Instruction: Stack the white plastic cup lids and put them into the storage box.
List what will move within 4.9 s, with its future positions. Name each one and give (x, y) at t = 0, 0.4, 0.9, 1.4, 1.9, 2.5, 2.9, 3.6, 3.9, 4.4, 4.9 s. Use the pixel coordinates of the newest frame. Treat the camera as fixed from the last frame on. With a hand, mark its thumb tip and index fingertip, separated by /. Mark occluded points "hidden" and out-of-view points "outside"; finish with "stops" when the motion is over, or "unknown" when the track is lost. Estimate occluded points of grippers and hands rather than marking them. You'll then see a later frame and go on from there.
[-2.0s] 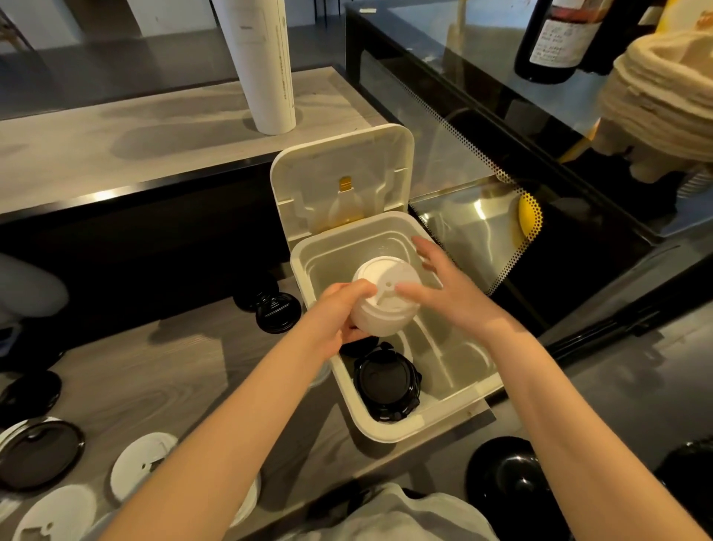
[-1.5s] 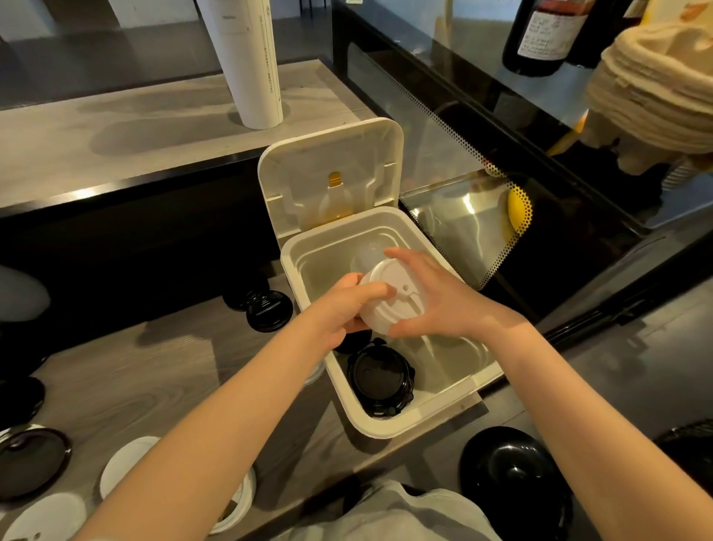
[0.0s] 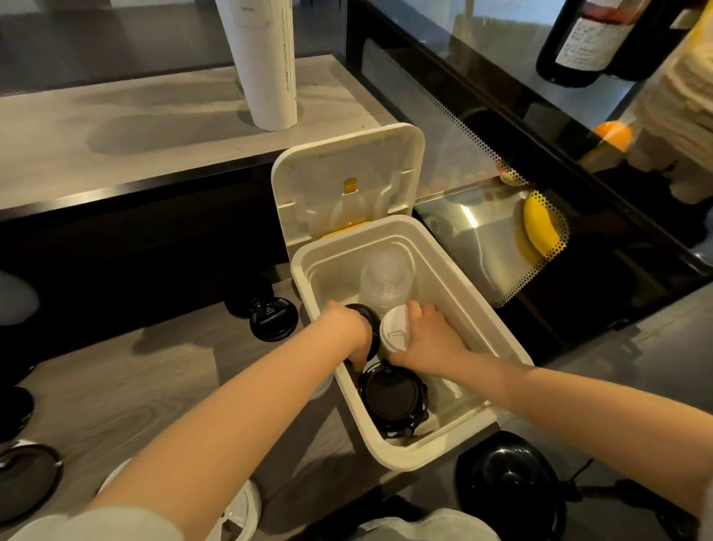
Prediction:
white cup lid: (239, 513) (239, 513) (239, 513) (239, 513) (239, 513) (226, 513) (222, 503) (183, 434) hidden hidden hidden
white cup lid: (321, 385) (321, 385) (321, 385) (321, 385) (321, 385) (294, 374) (289, 389) (211, 422) (164, 444) (61, 502) outside
left hand: (363, 360)/(359, 339) (365, 355)/(363, 333) (365, 350)/(360, 332) (352, 318)/(352, 291) (202, 397)/(197, 360) (225, 535)/(213, 479) (224, 509)/(204, 469) (184, 429)/(176, 417) (127, 432)/(168, 421) (56, 502)/(70, 467) outside
right hand: (386, 358)/(406, 308) (399, 343)/(405, 320) (415, 341)/(403, 323) (393, 329)/(389, 300) (244, 371)/(240, 340) (289, 398)/(287, 345) (287, 414)/(279, 367) (189, 455)/(213, 387) (138, 493)/(162, 396) outside/(73, 441) outside/(73, 489)

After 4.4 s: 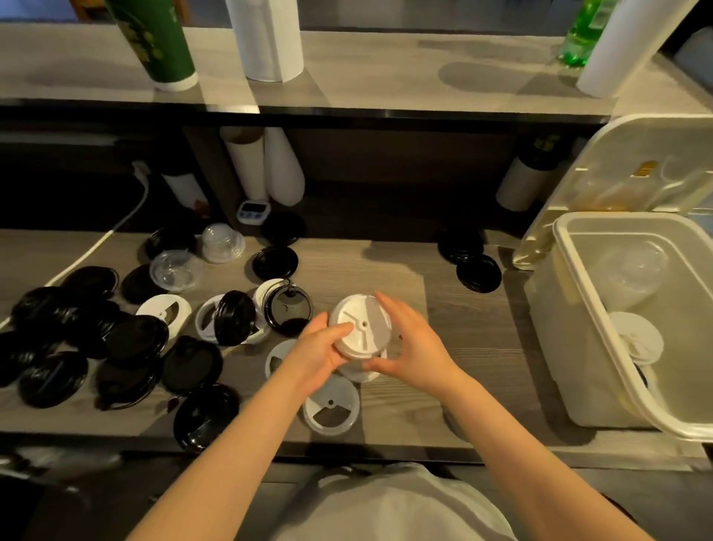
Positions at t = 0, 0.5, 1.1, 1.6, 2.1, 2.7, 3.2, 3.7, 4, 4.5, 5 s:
white cup lid: (360, 327) (273, 331) (268, 341) hidden hidden hidden hidden hidden hidden hidden hidden
white cup lid: (331, 405) (331, 405) (321, 405) (330, 339) (313, 349) (235, 330) (245, 324) hidden hidden hidden hidden
white cup lid: (285, 360) (285, 360) (285, 360) hidden hidden (283, 366) (307, 344) (352, 316) (427, 300) (637, 277) (707, 306)
left hand: (352, 326)/(357, 309) (264, 333)/(264, 319) (259, 342)/(258, 328) (291, 322)/(317, 325) (302, 348)/(306, 330) (224, 333)/(219, 313) (239, 326)/(230, 308) (339, 308)/(346, 302) (413, 297)/(422, 288) (619, 266)/(632, 258) outside/(688, 296)
right hand: (359, 361)/(375, 290) (353, 378)/(335, 328) (323, 427)/(312, 363) (320, 368)/(333, 303) (300, 380)/(310, 308) (282, 391)/(278, 344) (293, 368)/(303, 324) (340, 344)/(356, 284) (412, 328)/(431, 267) (612, 301)/(646, 230) (691, 334)/outside

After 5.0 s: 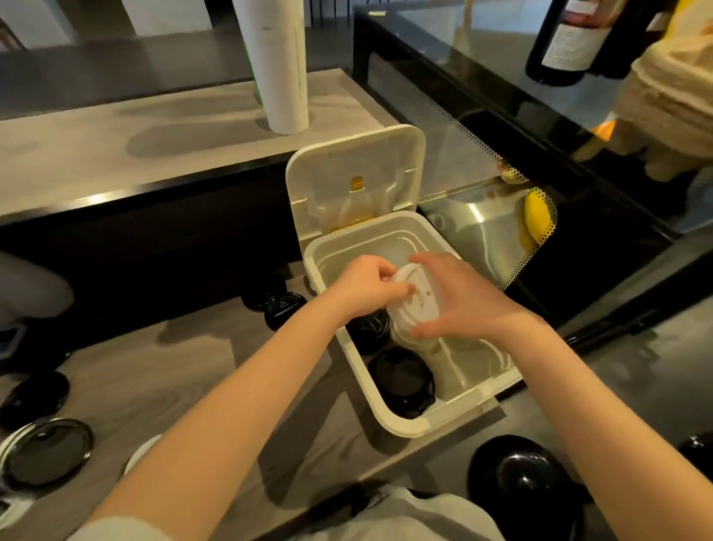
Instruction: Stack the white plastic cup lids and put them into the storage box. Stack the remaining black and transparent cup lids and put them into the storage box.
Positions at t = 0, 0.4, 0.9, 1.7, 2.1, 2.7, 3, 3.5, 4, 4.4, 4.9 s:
white cup lid: (414, 298) (409, 321) (409, 321) (415, 322) stops
white cup lid: (145, 455) (145, 455) (145, 455) (145, 455) (145, 455) (145, 455) (141, 475) (141, 475) (158, 476) (148, 459) (214, 377)
flat black cup lid: (48, 455) (48, 455) (48, 455) (48, 455) (48, 455) (48, 455) (49, 454) (70, 451) (119, 444) (143, 476) (219, 366)
left hand: (414, 287)/(405, 291) (377, 316)/(365, 308) (360, 331)/(357, 321) (367, 297)/(364, 275) (245, 319)/(235, 277) (41, 463)/(24, 412) (36, 473)/(18, 404) (57, 485)/(54, 425) (110, 482)/(99, 415) (126, 464)/(123, 457) (197, 354)/(193, 350)
right hand: (405, 330)/(406, 251) (420, 343)/(395, 289) (413, 346)/(404, 297) (402, 318)/(400, 277) (304, 305)/(298, 262) (144, 453)/(149, 411) (124, 514)/(151, 424) (132, 512)/(160, 440) (169, 468)/(189, 431) (178, 441)/(194, 414) (265, 353)/(267, 318)

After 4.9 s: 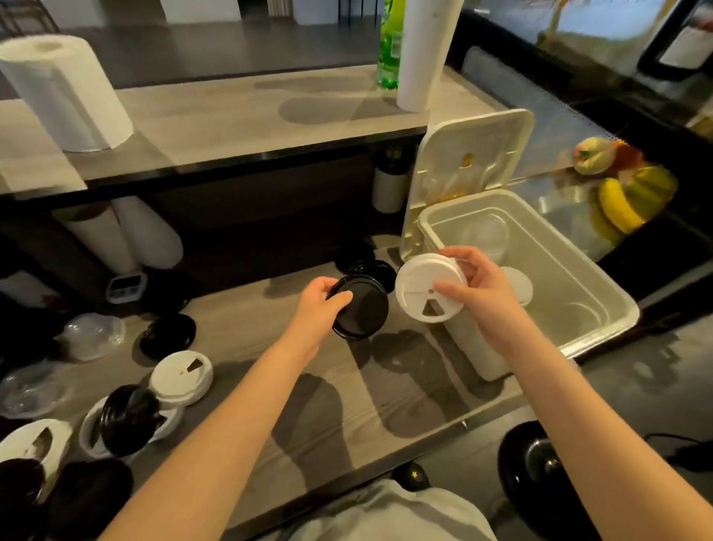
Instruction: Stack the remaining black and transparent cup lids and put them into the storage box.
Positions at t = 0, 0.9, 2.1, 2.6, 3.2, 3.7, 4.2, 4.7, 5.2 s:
white cup lid: (431, 288) (512, 284) (505, 288) (511, 283) stops
flat black cup lid: (358, 307) (478, 247) (480, 246) (508, 257) (508, 318) (500, 332) (505, 323) stops
left hand: (350, 292)/(348, 288) (467, 232)/(467, 237) (472, 226)/(465, 230) (503, 237)/(499, 246) (474, 268)/(452, 242) (474, 271)/(452, 241) (434, 265)/(414, 236) (346, 289)/(332, 274) (355, 285)/(356, 254)
right hand: (431, 286)/(438, 256) (509, 279)/(500, 265) (505, 297)/(500, 272) (516, 278)/(500, 219) (521, 339)/(488, 300) (519, 344)/(490, 317) (487, 262)/(480, 251) (384, 285)/(376, 265) (387, 302)/(378, 275)

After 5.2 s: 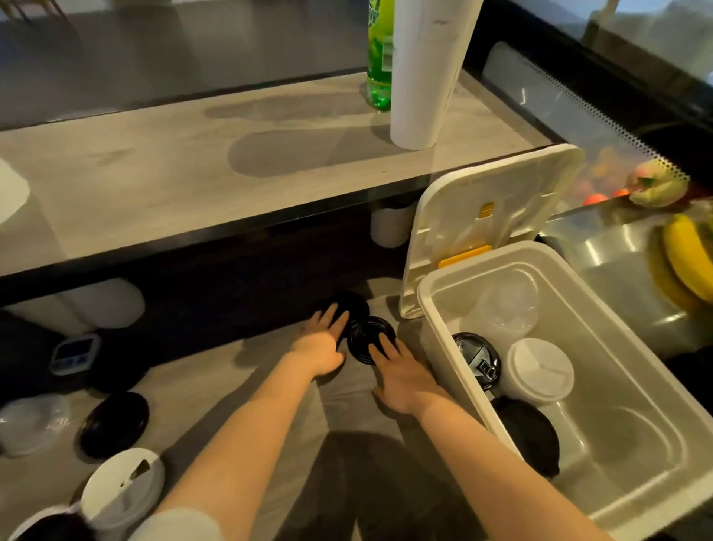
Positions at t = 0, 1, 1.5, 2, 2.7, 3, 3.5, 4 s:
black cup lid: (371, 339) (368, 360) (336, 387) (291, 438) (233, 486) outside outside outside
black cup lid: (344, 311) (340, 356) (308, 393) hidden hidden hidden hidden hidden
small stack of black cup lids: outside outside outside outside outside outside outside (24, 522)
left hand: (342, 354)/(345, 310) (348, 385)/(322, 334) (342, 420)/(295, 371) (263, 429)/(289, 400) (219, 497)/(211, 460) outside/(84, 537) outside outside
right hand: (381, 378)/(371, 338) (366, 386)/(374, 332) (323, 407)/(330, 354) (287, 483)/(278, 389) (252, 491)/(238, 433) outside/(110, 502) outside outside

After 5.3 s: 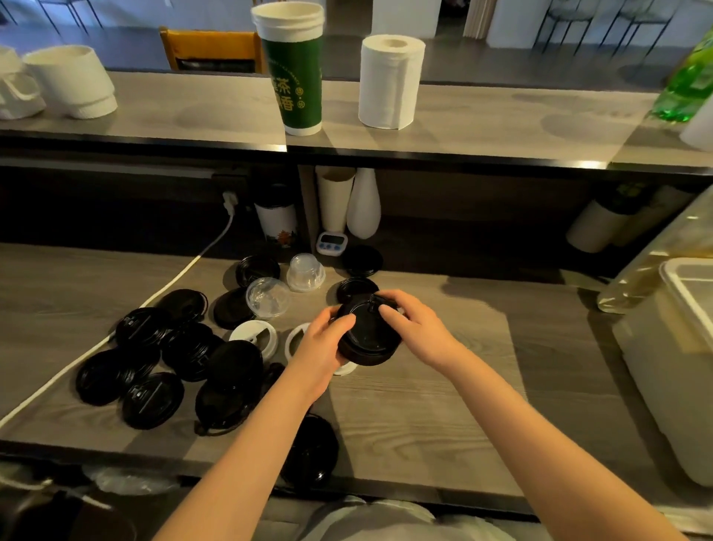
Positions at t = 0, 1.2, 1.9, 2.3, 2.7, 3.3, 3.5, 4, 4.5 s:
small stack of black cup lids: (368, 328) outside outside (709, 352) outside outside outside outside hidden
left hand: (355, 316)/(357, 306) outside outside/(688, 277) outside/(693, 277) outside/(690, 280) (692, 310)/(671, 277) (642, 286)/(623, 259) (415, 343)/(401, 326) (317, 360)/(306, 323)
right hand: (379, 304)/(370, 294) outside outside/(686, 305) (697, 378)/(669, 309) outside/(686, 315) outside outside/(698, 259) (482, 334)/(475, 318) (379, 350)/(379, 321)

